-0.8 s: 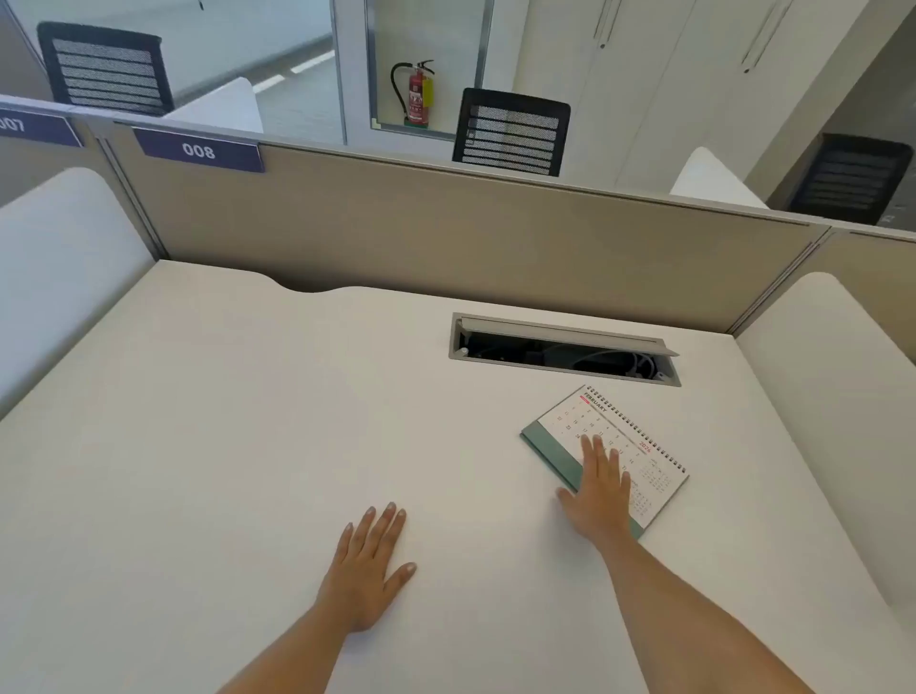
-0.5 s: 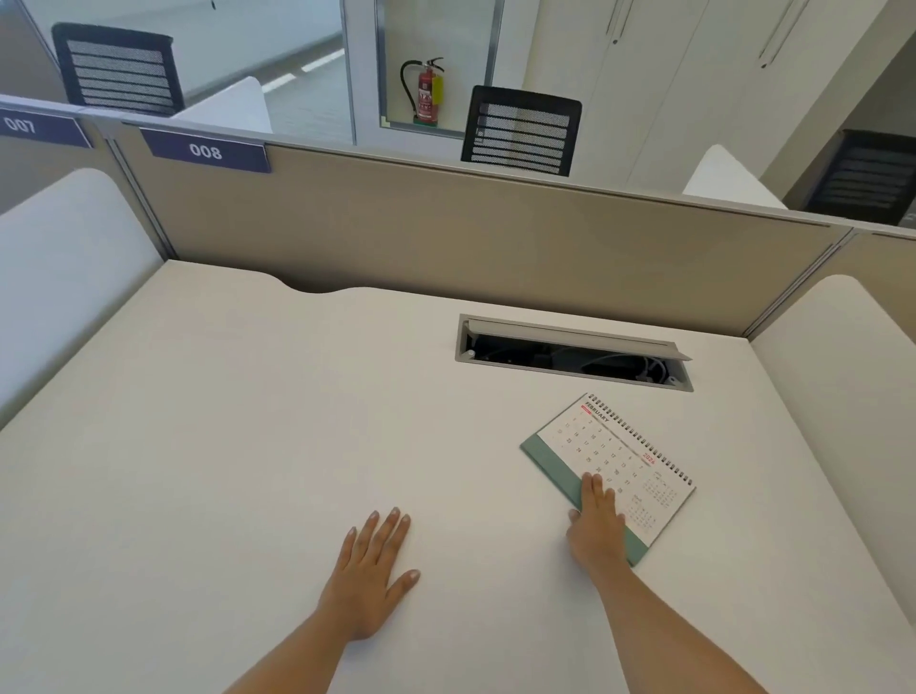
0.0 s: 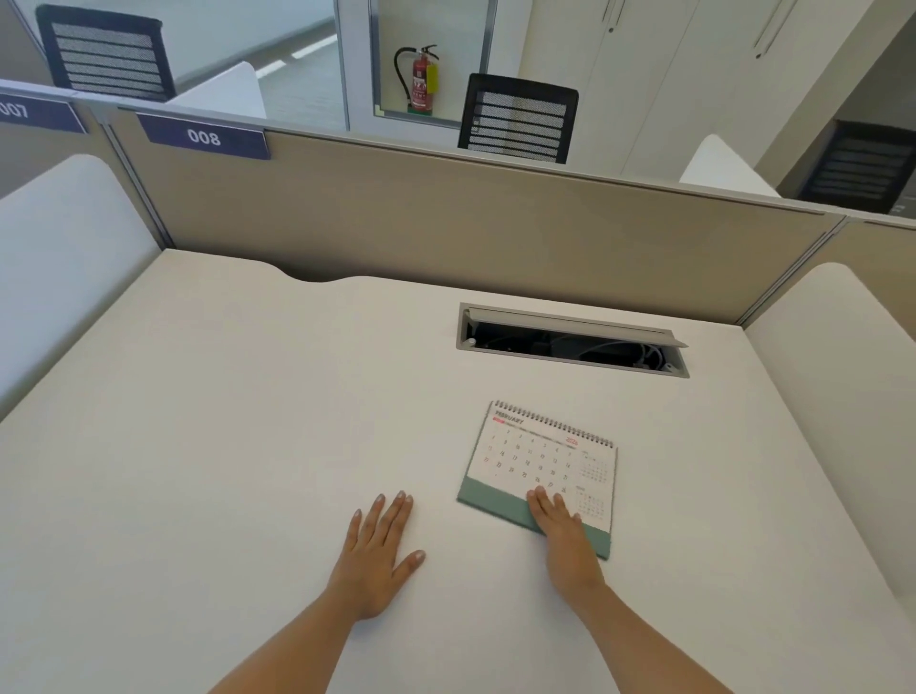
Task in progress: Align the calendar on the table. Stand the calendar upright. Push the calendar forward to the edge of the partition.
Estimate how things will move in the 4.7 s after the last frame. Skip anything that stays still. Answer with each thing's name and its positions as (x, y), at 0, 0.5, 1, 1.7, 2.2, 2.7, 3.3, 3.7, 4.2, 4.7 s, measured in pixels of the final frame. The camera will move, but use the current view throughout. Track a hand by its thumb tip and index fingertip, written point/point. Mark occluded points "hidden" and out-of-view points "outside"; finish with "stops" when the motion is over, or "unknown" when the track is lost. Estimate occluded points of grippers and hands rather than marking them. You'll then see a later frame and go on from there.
spiral-bound desk calendar with green base: (541, 477) (467, 553) (455, 558) (437, 557) (425, 517) (382, 506) (344, 500) (358, 487) (349, 501) (351, 499)
left hand: (418, 548)/(398, 494) (402, 534)/(380, 486) (387, 552)/(370, 519) (349, 526)/(368, 547) (322, 469)/(333, 496) (348, 426)/(312, 403) (303, 469)/(313, 446) (317, 459)/(339, 435) (226, 493)/(234, 520) (207, 491)/(275, 493)
right hand: (571, 544)/(539, 485) (535, 585)/(482, 564) (497, 563)/(539, 517) (485, 564)/(528, 532) (474, 560)/(513, 527) (421, 594)/(422, 548) (356, 599)/(334, 579) (429, 456)/(440, 419) (427, 459)/(437, 448) (426, 466)/(423, 462)

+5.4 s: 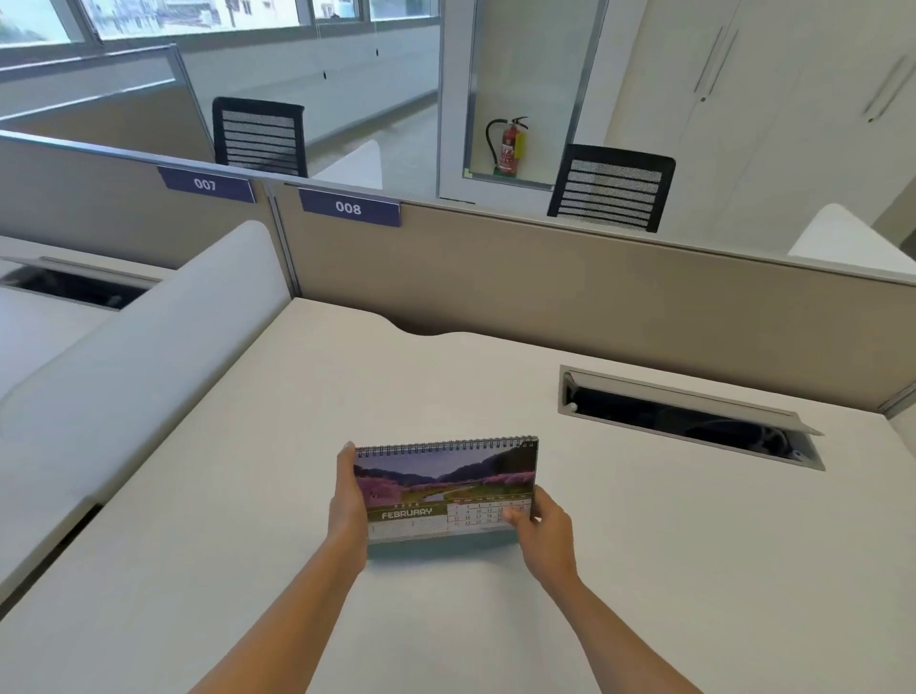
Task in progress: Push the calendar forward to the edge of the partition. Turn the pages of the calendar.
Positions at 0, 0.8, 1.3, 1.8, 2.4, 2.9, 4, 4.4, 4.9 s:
spiral-bound desk calendar with green base: (445, 494) (465, 380) (476, 370) (477, 369) (476, 370) (471, 370) (464, 354) (470, 362) (475, 365)
left hand: (353, 444)/(393, 477) (407, 325)/(428, 351) (417, 320)/(437, 344) (407, 348)/(420, 369) (444, 399)/(417, 373) (409, 374)/(418, 382) (404, 263)/(429, 269) (413, 329)/(412, 327) (423, 357)/(421, 335)
right hand: (509, 511)/(507, 494) (507, 401)/(513, 388) (517, 388)/(524, 379) (519, 398)/(554, 379) (502, 420)/(530, 395) (522, 410)/(529, 402) (565, 294)/(543, 298) (540, 343)/(555, 341) (514, 396)/(538, 375)

